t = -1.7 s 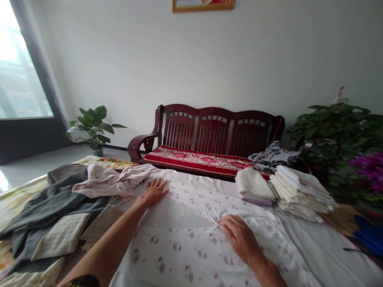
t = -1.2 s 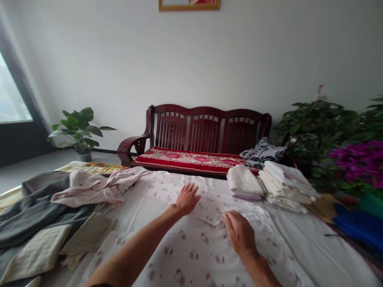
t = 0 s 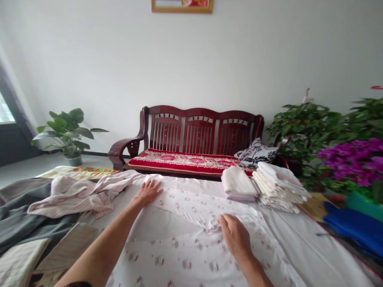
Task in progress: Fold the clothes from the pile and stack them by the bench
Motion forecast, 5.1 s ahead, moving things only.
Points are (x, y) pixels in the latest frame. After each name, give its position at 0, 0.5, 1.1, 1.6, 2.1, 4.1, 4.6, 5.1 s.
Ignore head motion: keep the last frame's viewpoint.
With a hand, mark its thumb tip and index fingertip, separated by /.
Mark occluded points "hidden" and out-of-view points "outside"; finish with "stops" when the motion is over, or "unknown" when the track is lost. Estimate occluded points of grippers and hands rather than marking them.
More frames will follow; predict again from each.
pale pink patterned pants: (202, 222) (201, 225) (201, 227) (198, 223) (202, 224) (198, 267) (198, 267) (195, 266)
left hand: (161, 189)/(160, 182) (146, 204)/(149, 193) (104, 268)/(110, 263) (137, 201)/(139, 201) unknown
right hand: (222, 215)/(221, 226) (226, 214)/(222, 220) (231, 216)/(225, 219) (262, 221)/(261, 214) (261, 220)/(265, 216) unknown

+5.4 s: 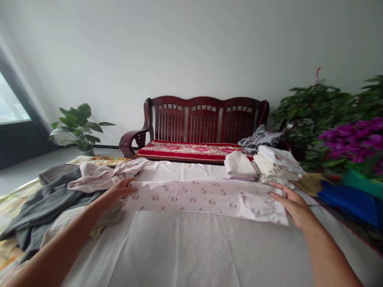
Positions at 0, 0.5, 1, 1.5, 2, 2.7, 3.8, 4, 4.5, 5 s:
right hand: (268, 193)/(268, 184) (261, 193)/(264, 189) (255, 193)/(252, 188) (245, 206)/(240, 200) (240, 200)/(234, 195) (239, 205)/(231, 201) (240, 205)/(231, 202) (240, 206)/(231, 201) (246, 198)/(240, 197) (262, 199)/(267, 202)

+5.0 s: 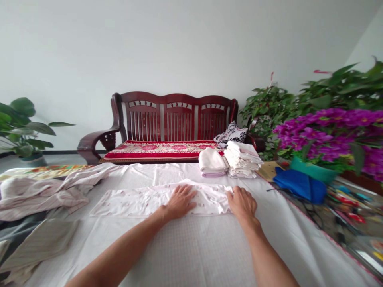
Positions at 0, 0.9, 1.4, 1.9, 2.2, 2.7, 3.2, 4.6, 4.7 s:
left hand: (195, 204)/(197, 192) (198, 207)/(198, 192) (165, 206)/(165, 192) (120, 199)/(120, 189) (110, 199)/(107, 190) (102, 199)/(104, 192) (100, 198)/(101, 191) stops
right hand: (230, 191)/(234, 193) (209, 192)/(206, 184) (207, 200)/(205, 189) (208, 200)/(205, 190) (207, 198)/(204, 190) (150, 214)/(147, 214) (152, 210)/(151, 215) stops

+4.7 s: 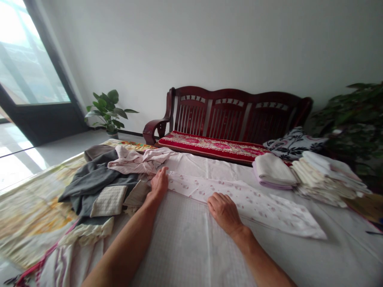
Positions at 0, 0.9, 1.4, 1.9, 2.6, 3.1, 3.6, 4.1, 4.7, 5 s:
left hand: (165, 175)/(167, 169) (198, 187)/(203, 180) (202, 197)/(205, 186) (202, 197)/(208, 188) (201, 196)/(208, 192) (203, 194)/(209, 194) (212, 202)/(215, 191) (216, 216)/(228, 205) (216, 207)/(219, 208) (219, 208)/(220, 202)
right hand: (212, 201)/(211, 206) (212, 208)/(210, 212) (243, 178)/(238, 178) (239, 181)/(237, 182) (235, 181)/(232, 177) (229, 191)/(231, 180) (265, 205)/(264, 195) (242, 214)/(233, 203) (239, 212)/(238, 215) (241, 205)/(239, 209)

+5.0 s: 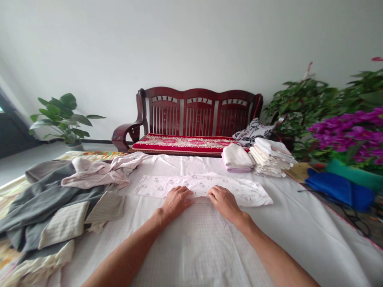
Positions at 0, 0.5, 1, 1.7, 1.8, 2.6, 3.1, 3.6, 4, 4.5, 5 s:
left hand: (192, 201)/(193, 195) (191, 192)/(191, 194) (189, 184)/(189, 187) (183, 188)/(190, 191) (184, 188)/(189, 191) (195, 204)/(198, 201) (198, 201)/(200, 202) (198, 200)/(199, 203) (197, 205)/(198, 206) (193, 201)/(201, 201) (191, 200)/(197, 202)
right hand: (210, 193)/(210, 197) (209, 192)/(208, 193) (215, 199)/(212, 203) (214, 197)/(213, 200) (214, 197)/(213, 200) (223, 201)/(219, 204) (221, 201)/(219, 204) (225, 204)/(218, 206) (231, 208)/(225, 212) (230, 200)/(227, 203) (234, 203)/(226, 205)

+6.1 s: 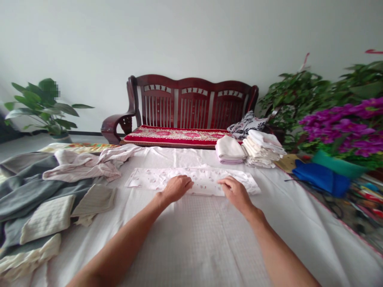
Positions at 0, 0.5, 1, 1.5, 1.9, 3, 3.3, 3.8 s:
pale pink patterned pants: (194, 179) (195, 180) (188, 181) (187, 182) (187, 181) (213, 180) stops
left hand: (191, 181)/(189, 188) (192, 189)/(192, 177) (142, 181)/(141, 172) (134, 176)/(131, 172) (131, 175)/(131, 174) (188, 177)/(188, 173) (197, 185)/(201, 179) (200, 186)/(203, 174)
right hand: (223, 183)/(216, 183) (210, 184)/(210, 174) (233, 182)/(234, 173) (234, 182)/(233, 174) (234, 182)/(233, 174) (206, 183)/(201, 177) (205, 175)/(201, 173) (205, 177)/(202, 174)

